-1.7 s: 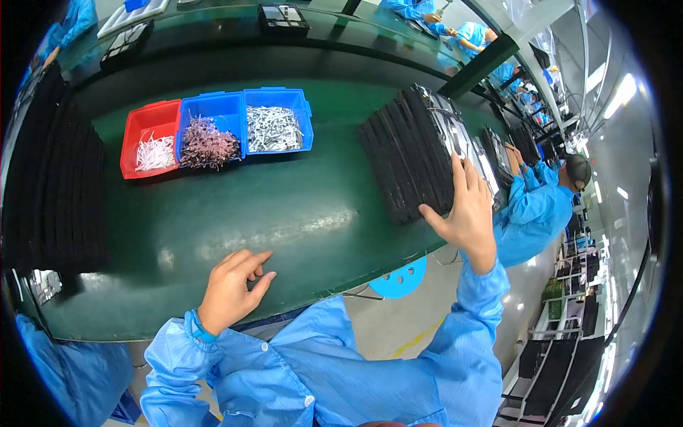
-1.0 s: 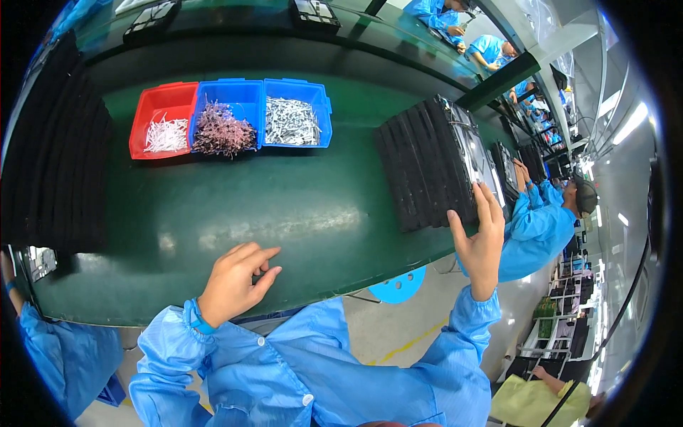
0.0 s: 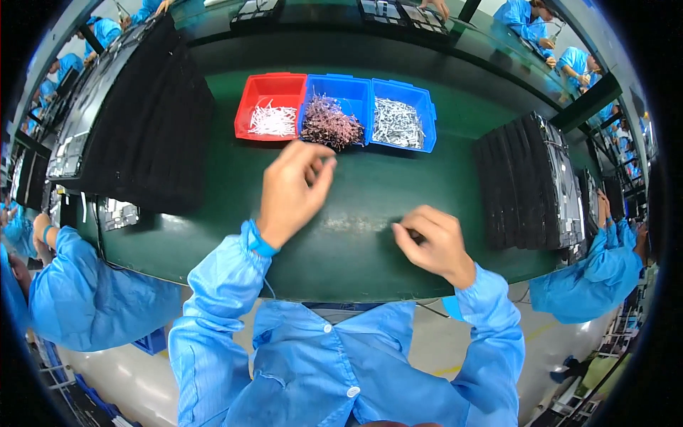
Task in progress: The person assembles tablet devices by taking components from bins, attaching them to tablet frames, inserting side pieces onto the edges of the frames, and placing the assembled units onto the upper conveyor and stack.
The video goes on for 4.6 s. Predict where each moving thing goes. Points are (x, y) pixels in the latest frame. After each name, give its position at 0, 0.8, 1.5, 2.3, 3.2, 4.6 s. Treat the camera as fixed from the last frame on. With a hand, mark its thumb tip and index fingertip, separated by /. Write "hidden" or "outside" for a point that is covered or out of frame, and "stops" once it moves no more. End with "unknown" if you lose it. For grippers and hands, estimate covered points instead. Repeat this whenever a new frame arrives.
thin pink wire component: hidden (296, 138) (343, 174) (353, 189) (350, 188) (335, 166)
left hand: (330, 165)/(328, 155) (292, 143)/(290, 137) (326, 176)/(330, 166) (342, 196)/(350, 182) (341, 191)/(344, 181) (321, 170)/(320, 163)
right hand: (398, 230)/(407, 231) (365, 170)/(374, 188) (359, 182)/(364, 170) (355, 196)/(358, 191) (355, 195)/(358, 194) (378, 173)/(378, 178)

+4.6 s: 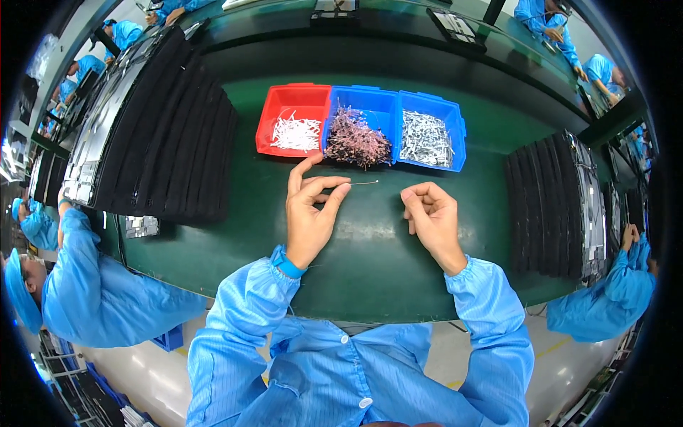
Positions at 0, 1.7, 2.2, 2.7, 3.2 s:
thin pink wire component: (361, 184) (369, 200) stops
left hand: (346, 188)/(346, 180) (352, 201)/(353, 198) stops

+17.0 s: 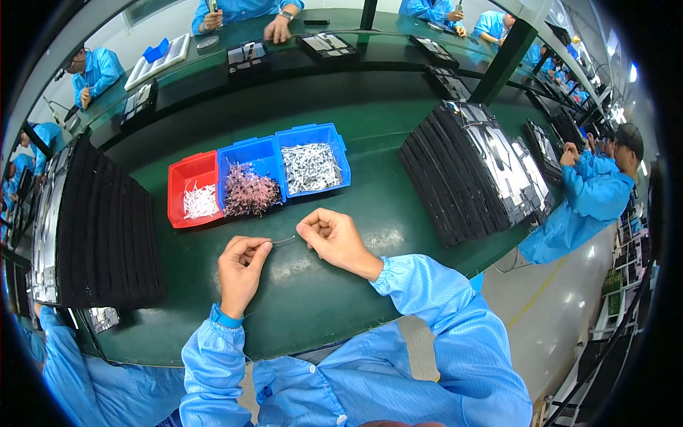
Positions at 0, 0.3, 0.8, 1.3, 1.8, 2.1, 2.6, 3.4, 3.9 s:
thin pink wire component: hidden (282, 240) (288, 240) (311, 255) (314, 259) (301, 249) (298, 251) (291, 255) (271, 238)
tablet frame on black foam tray: (448, 83) (448, 83) (448, 83) (448, 83) (448, 83) (448, 83) (448, 83) (403, 81) (334, 47)
right hand: (299, 228)/(302, 232) (301, 228)/(303, 231) (357, 173)/(356, 179) (372, 167)/(370, 171) (373, 166)/(372, 171) (375, 163)/(373, 166) (382, 122)/(388, 120) (403, 87)/(404, 100) (376, 64)/(371, 79)

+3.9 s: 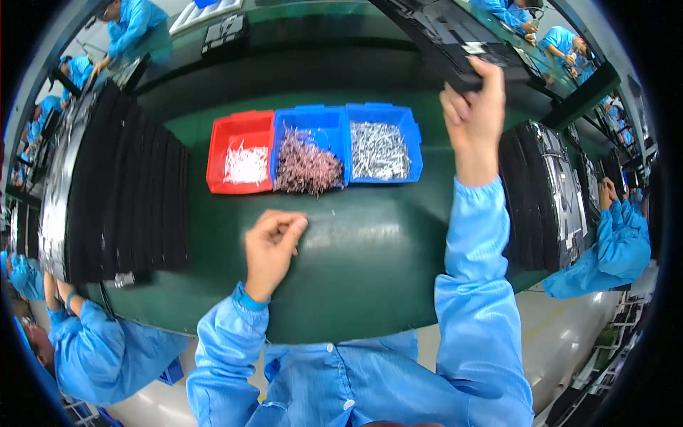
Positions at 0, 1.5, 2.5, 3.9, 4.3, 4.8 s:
thin pink wire component: (320, 217) hidden hidden (327, 270) (326, 273) (327, 260)
tablet frame on black foam tray: (450, 32) (371, 287) (371, 286) (368, 307) (364, 302) (366, 294)
left hand: (302, 222)/(301, 218) (356, 323)/(361, 315) (356, 320)/(363, 312) (318, 275)/(319, 266) (315, 275)/(318, 268) (318, 262)/(318, 257)
right hand: (477, 62)/(468, 75) (382, 316)/(374, 303) (394, 296)/(399, 289) (349, 287)/(349, 266) (338, 279)/(338, 272) (342, 269)/(346, 263)

